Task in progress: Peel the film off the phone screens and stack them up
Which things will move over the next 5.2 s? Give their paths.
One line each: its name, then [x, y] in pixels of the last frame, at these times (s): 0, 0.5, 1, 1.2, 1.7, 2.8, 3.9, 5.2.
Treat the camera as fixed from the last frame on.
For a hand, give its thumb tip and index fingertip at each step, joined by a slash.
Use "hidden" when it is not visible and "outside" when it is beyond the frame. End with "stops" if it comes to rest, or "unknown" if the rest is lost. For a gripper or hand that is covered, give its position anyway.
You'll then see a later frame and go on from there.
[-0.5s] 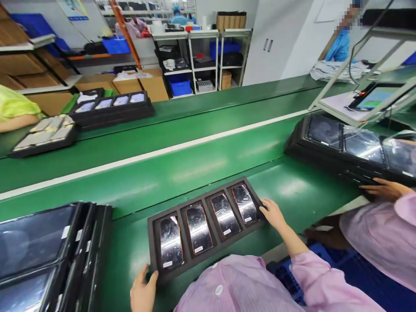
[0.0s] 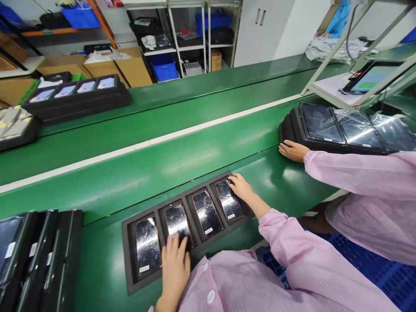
left hand: [183, 252]/[187, 239] [232, 223]/[234, 212] [231, 220]/[232, 212] [222, 204]/[224, 202] [218, 197]/[222, 193] [218, 196]/[223, 195] [206, 237]/[211, 226] [175, 252]/[182, 247]
right hand: [232, 185]/[228, 181] [233, 200]/[232, 204] [243, 216]/[239, 216] [239, 211]/[235, 215] [234, 185]/[232, 182] [235, 182]/[231, 181] [209, 231]/[211, 233] [185, 209]/[187, 210]

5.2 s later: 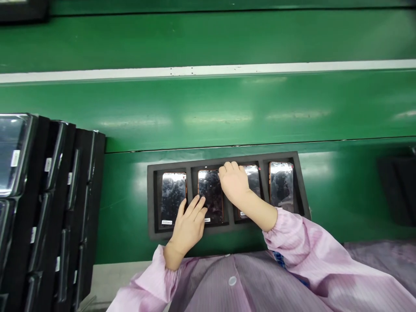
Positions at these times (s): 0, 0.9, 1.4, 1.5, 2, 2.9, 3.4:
left hand: [201, 214]/[207, 210] [194, 208]/[199, 215] [163, 220]/[174, 216] [162, 221]/[173, 218] [161, 222]/[172, 221] unknown
right hand: [220, 173]/[220, 173] [213, 170]/[213, 172] [183, 182]/[188, 179] [185, 181]/[189, 178] [163, 220]/[167, 223] [276, 181]/[286, 173] [285, 179]/[277, 178]

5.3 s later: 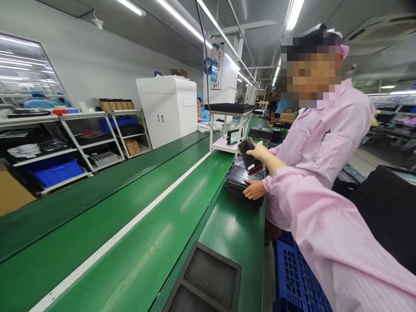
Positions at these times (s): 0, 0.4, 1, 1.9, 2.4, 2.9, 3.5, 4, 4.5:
orange-edged phone: [250, 155] [222, 258] outside outside outside outside outside outside outside
right hand: [247, 143]/[249, 143] [212, 249]/[213, 247] outside outside outside outside outside stops

